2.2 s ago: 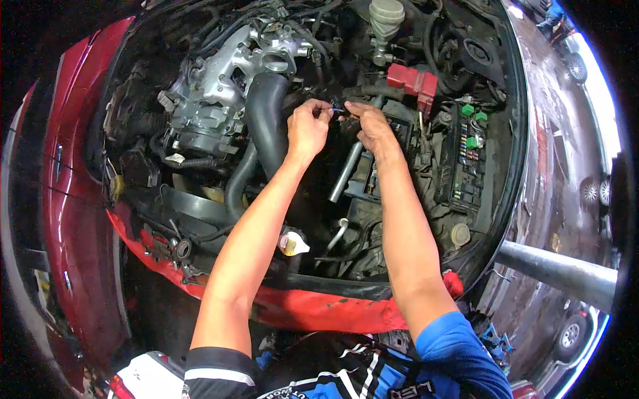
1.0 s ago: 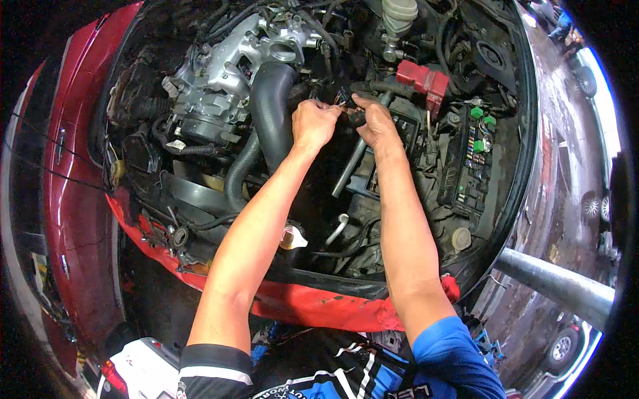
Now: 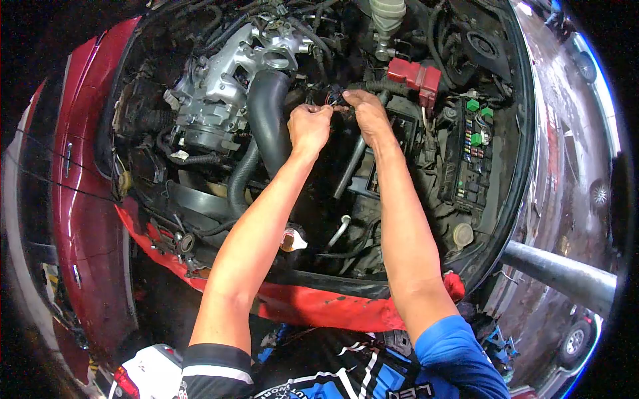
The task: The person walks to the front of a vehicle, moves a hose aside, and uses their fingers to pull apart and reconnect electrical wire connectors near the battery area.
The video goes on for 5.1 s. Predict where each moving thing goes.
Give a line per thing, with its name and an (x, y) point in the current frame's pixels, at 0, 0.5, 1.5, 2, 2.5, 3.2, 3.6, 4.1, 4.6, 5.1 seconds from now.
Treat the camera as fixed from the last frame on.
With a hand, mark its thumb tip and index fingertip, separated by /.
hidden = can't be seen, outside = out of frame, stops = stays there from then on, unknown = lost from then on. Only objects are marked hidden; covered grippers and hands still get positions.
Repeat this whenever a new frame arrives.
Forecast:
left hand: (328, 106)/(321, 115) (332, 106)/(319, 111) (332, 105)/(324, 108) (325, 102)/(325, 108) (329, 103)/(323, 103) stops

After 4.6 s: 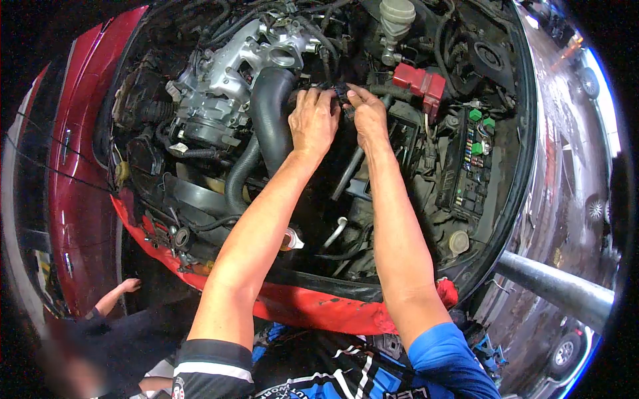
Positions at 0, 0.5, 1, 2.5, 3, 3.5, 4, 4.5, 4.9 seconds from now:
gray wire connector: (340, 92) (340, 93) (338, 93) (335, 95) (334, 97) (333, 98) (333, 94) (334, 91) (326, 83)
left hand: (335, 104)/(331, 95) (332, 105)/(330, 100) (332, 106)/(331, 101) (333, 101)/(328, 98) (332, 104)/(325, 105) (332, 108)/(325, 108) (326, 99)/(316, 92) (333, 99)/(332, 103) (326, 93)/(325, 93)
right hand: (349, 91)/(345, 85) (348, 91)/(342, 87) (347, 93)/(342, 89) (342, 94)/(341, 90) (341, 96)/(339, 92) (340, 96)/(336, 94) (341, 96)/(337, 91) (345, 94)/(339, 88) (346, 106)/(345, 98)

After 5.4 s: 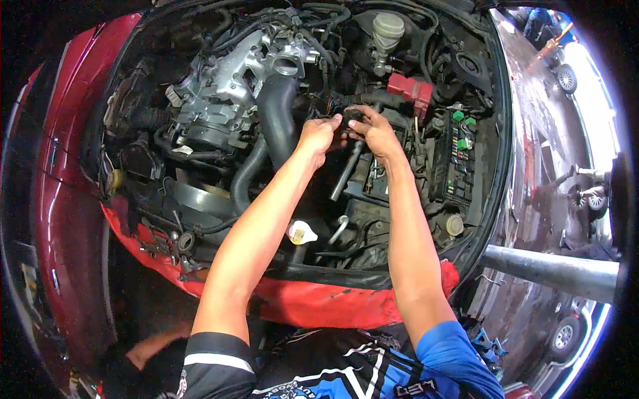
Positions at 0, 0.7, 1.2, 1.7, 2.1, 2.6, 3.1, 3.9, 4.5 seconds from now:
black wire connector with colored wires: (351, 118) (331, 117) (331, 118) (333, 114) (342, 119) (334, 117) (333, 125) stops
thin metal pick tool: hidden hidden hidden (387, 124) (366, 117) (352, 119) (344, 123) (338, 129) (336, 127)
left hand: (341, 117)/(344, 124) (330, 108)/(334, 114) (327, 110)/(334, 116) (327, 111)/(331, 111) (330, 116)/(336, 116) (328, 119)/(340, 113) (328, 122)/(335, 115) (327, 123)/(334, 117) (322, 123)/(330, 115)
right hand: (350, 123)/(348, 110) (392, 158)/(391, 155) (389, 150)/(387, 140) (383, 121)/(386, 127) (375, 105)/(374, 104) (363, 119)/(358, 114) (347, 125)/(344, 121) (342, 132)/(340, 125) (342, 130)/(339, 124)

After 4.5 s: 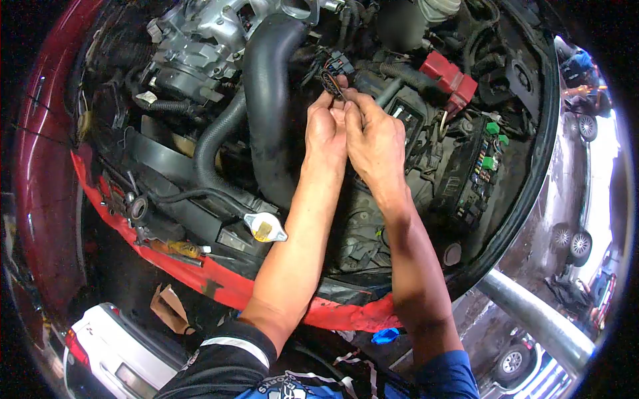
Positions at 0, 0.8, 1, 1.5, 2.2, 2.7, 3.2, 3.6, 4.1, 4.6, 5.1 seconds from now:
left hand: (326, 86)/(339, 79) (329, 90)/(338, 84) (331, 86)/(341, 80) (332, 87)/(342, 81) (332, 89)/(344, 85) (329, 89)/(340, 86) (332, 92)/(342, 90) (332, 94)/(341, 93) (330, 96)/(338, 96) (329, 97)/(339, 100) (328, 92)/(337, 93)

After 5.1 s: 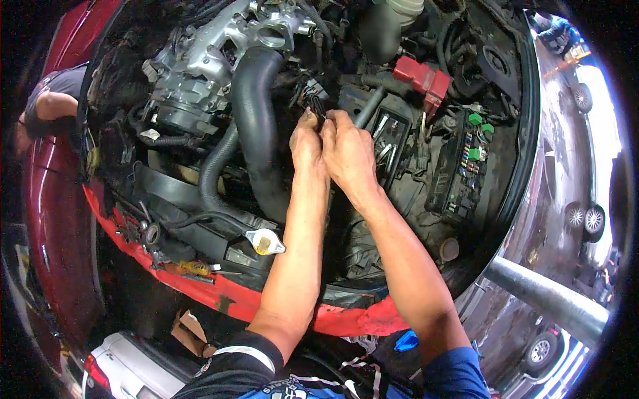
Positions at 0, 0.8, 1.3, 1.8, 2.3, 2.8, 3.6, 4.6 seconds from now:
left hand: (310, 113)/(318, 112) (311, 116)/(314, 109) (314, 109)/(313, 111) (313, 109)/(312, 110) (308, 101)/(323, 102) (300, 102)/(313, 100) (302, 103)/(315, 100) (307, 102)/(323, 105)

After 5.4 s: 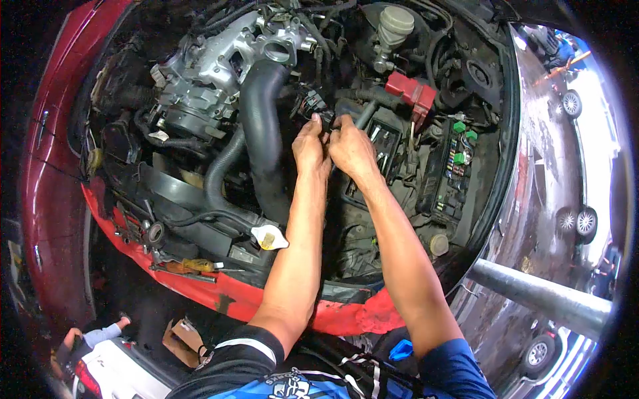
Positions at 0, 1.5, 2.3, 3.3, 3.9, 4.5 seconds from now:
black wire connector with colored wires: (326, 121) (312, 122) (317, 125) (318, 108) (321, 107) (326, 110)
thin metal pick tool: hidden (326, 131) (369, 150) hidden hidden hidden
left hand: (317, 114)/(323, 118) (310, 117)/(313, 121) (312, 117)/(315, 119) (318, 116)/(320, 117) (316, 116)/(312, 112) (312, 113)/(303, 113)
right hand: (334, 132)/(340, 126) (321, 130)/(331, 133) (368, 142)/(378, 145) (318, 91)/(324, 109) (327, 97)/(334, 110) (331, 99)/(336, 113)

